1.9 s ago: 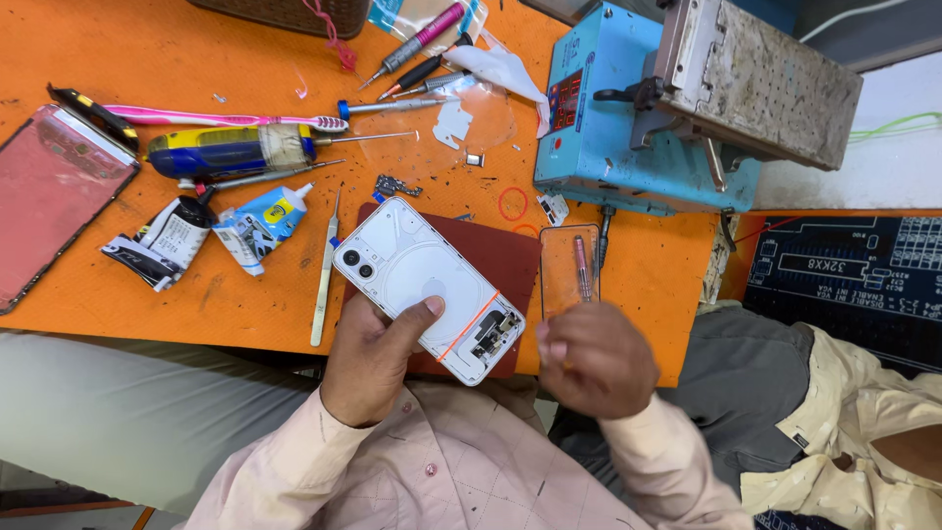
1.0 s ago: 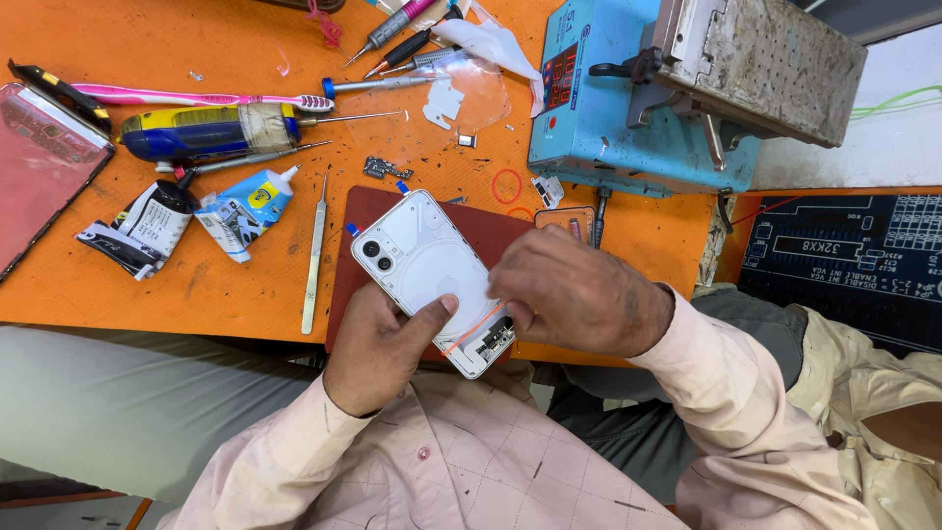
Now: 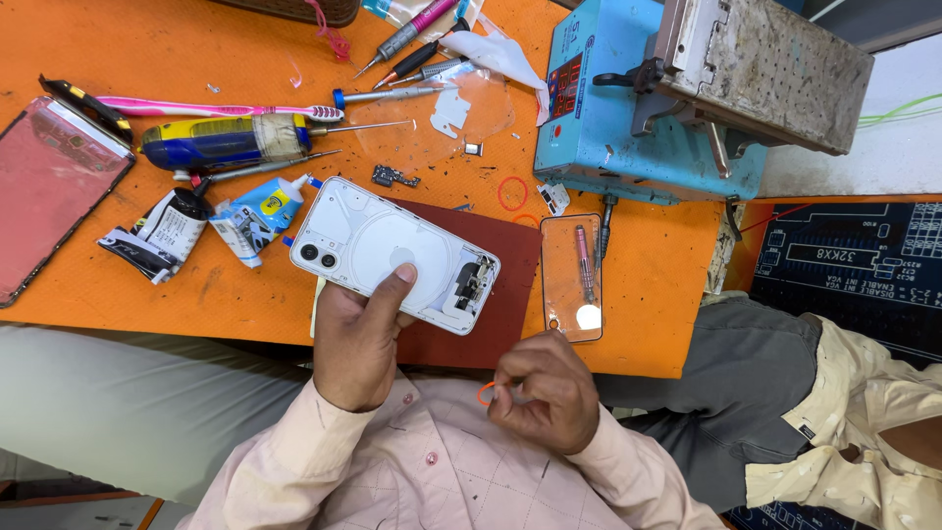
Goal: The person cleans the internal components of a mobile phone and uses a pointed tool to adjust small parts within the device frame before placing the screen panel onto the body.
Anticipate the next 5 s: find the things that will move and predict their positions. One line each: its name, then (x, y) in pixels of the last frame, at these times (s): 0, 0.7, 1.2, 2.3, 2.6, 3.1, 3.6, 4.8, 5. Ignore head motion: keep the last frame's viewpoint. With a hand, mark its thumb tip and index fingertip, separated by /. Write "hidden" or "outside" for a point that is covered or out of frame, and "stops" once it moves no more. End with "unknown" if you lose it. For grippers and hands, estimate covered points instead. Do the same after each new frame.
white phone body: (395, 256) (440, 271) (492, 293) (492, 296) (490, 292) (484, 285) (472, 282) (478, 275) (487, 277)
left hand: (406, 269)/(409, 243) (461, 305)/(443, 306) (442, 309)/(438, 266) (448, 242)/(455, 223) (448, 240)/(451, 213) (469, 304)/(448, 207) (456, 314)/(461, 234) (449, 286)/(451, 216) (447, 287)/(453, 216)
right hand: (495, 377)/(531, 387) (446, 347)/(474, 223) (489, 354)/(448, 283) (497, 349)/(454, 282) (496, 345)/(451, 281) (495, 345)/(457, 275) (482, 351)/(465, 260) (472, 333)/(472, 254) (485, 332)/(474, 260)

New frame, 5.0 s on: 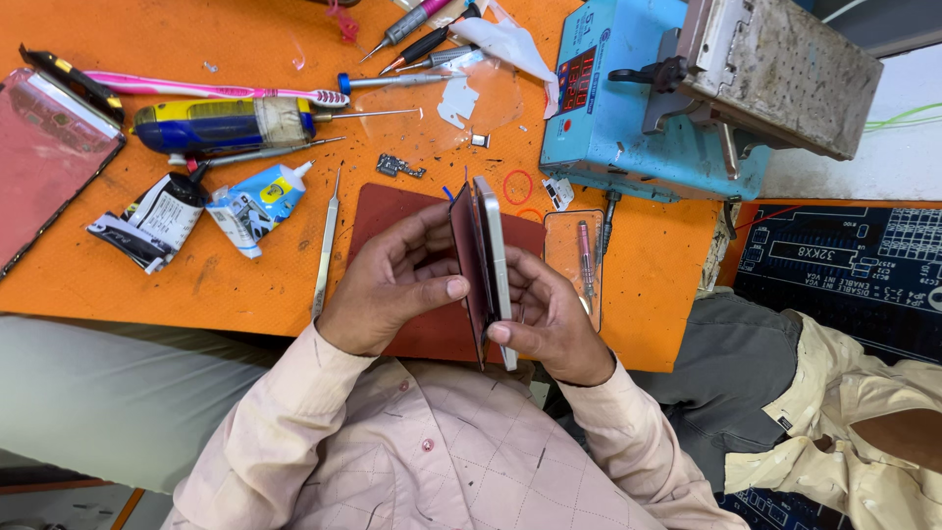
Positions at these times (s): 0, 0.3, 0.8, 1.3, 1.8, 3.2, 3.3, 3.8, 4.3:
white phone body: (496, 272) (505, 271) (512, 268) (528, 272) (524, 274) (521, 282) (517, 287) (463, 274) (412, 246)
pink-backed screen panel with blue tabs: (469, 274) (473, 279) (443, 280) (214, 266) outside (93, 63) stops
left hand: (459, 282)/(463, 209) (465, 286)/(474, 212) (434, 277)/(445, 209) (231, 224)/(246, 176) (8, 84)/outside unknown
right hand: (495, 329)/(481, 254) (510, 323)/(485, 255) (513, 316)/(486, 250) (540, 318)/(495, 250) (536, 320)/(491, 241) (545, 332)/(472, 240) (540, 339)/(473, 231) (606, 328)/(585, 282) (571, 383)/(588, 350)

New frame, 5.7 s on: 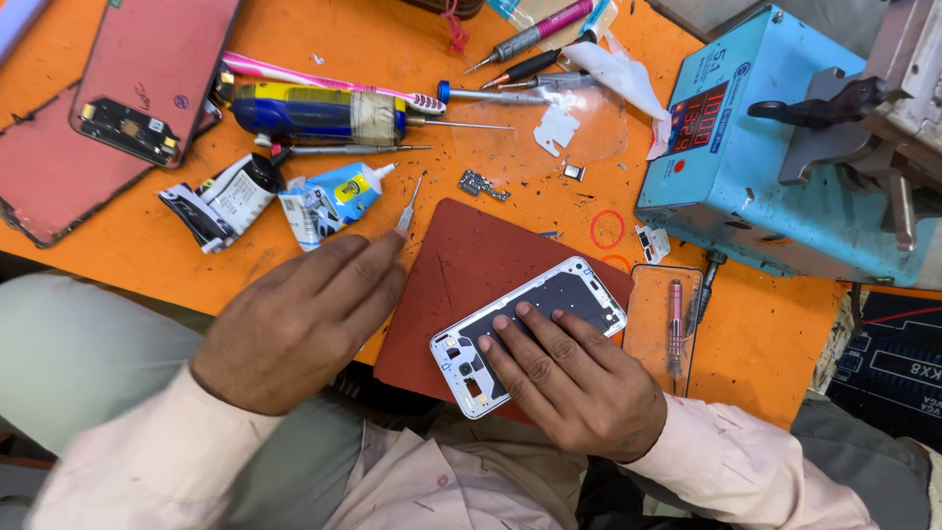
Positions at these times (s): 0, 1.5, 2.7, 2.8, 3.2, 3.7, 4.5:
long metal tweezers: (403, 221) (359, 395) (420, 404) (419, 416) (381, 426) (392, 424) (366, 431)
left hand: (364, 306)/(391, 257) (421, 364)/(396, 351) (436, 365)/(427, 344) (432, 371)/(427, 347) (416, 349)/(402, 342) (407, 372)/(400, 357) (410, 385)/(401, 372)

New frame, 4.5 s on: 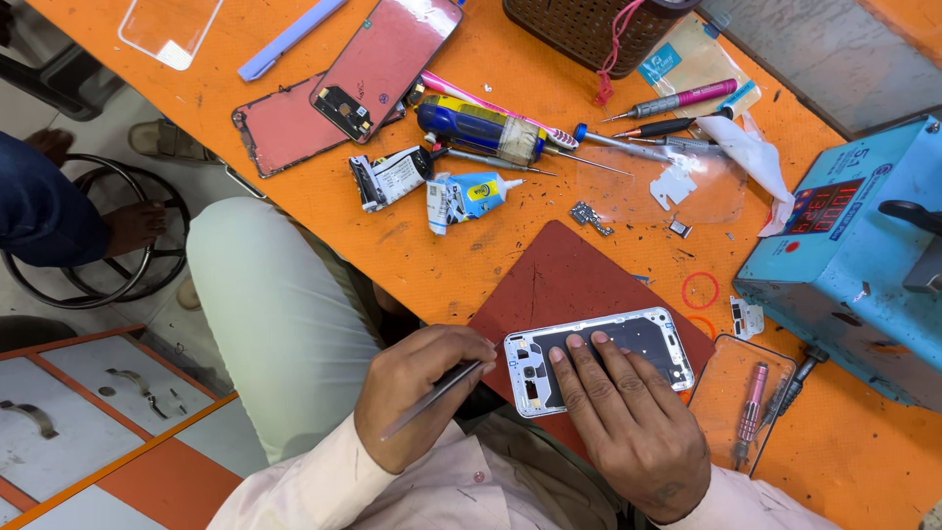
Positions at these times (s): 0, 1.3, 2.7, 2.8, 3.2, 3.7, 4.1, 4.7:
long metal tweezers: (434, 396) (470, 424) (444, 344) (454, 342) (463, 332) (472, 332) (487, 341) (490, 310)
left hand: (481, 370)/(479, 354) (508, 364)/(497, 368) (501, 349)/(504, 334) (506, 350)/(510, 334) (512, 344)/(516, 328) (517, 346)/(524, 329) (527, 349)/(537, 331) (533, 336)/(527, 325)

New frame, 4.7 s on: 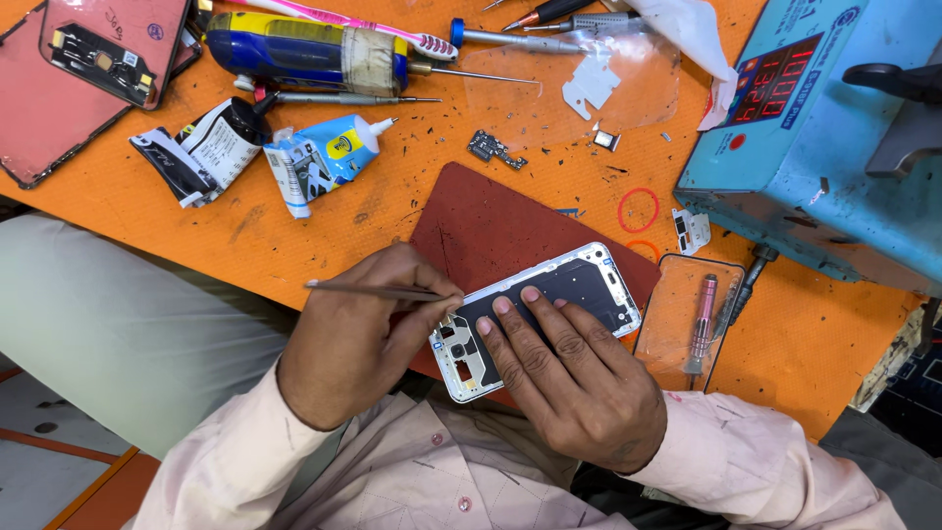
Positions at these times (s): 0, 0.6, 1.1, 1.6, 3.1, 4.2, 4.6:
long metal tweezers: (384, 291) (392, 283) (424, 293) (313, 359) (348, 350) (401, 284) (411, 234)
left hand: (444, 310)/(434, 298) (448, 308)/(443, 290) (461, 310)/(454, 294) (400, 330)/(386, 315) (414, 327)/(405, 316) (444, 316)/(436, 292) (363, 316)/(371, 285)

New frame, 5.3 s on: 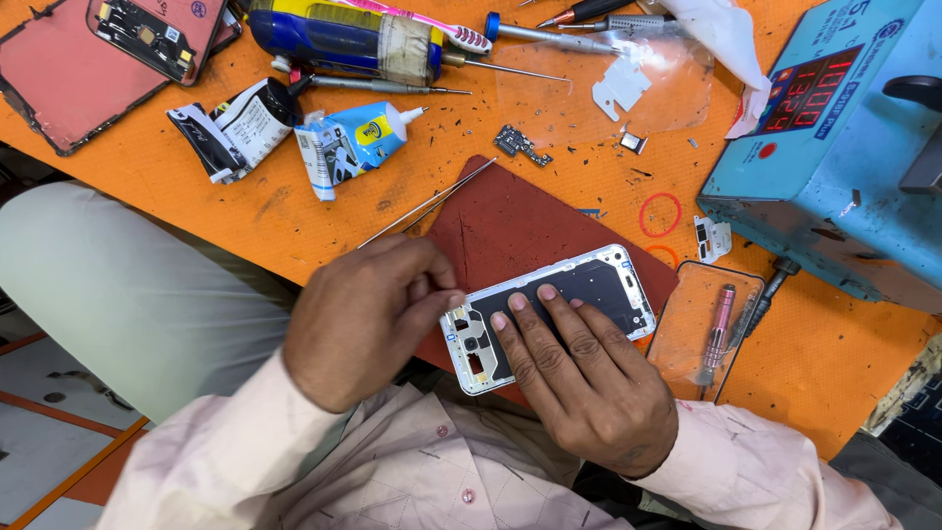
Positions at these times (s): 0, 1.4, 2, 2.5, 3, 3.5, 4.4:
left hand: (458, 298)/(443, 286) (389, 337)/(451, 283) (432, 347)/(478, 276) (459, 339)/(508, 265) (412, 362)/(425, 298) (437, 342)/(475, 288) (422, 344)/(471, 292)
right hand: (527, 354)/(506, 312) (526, 357)/(507, 308) (522, 360)/(507, 310) (519, 363)/(501, 313) (527, 362)/(504, 314) (523, 364)/(502, 316) (522, 377)/(494, 326)

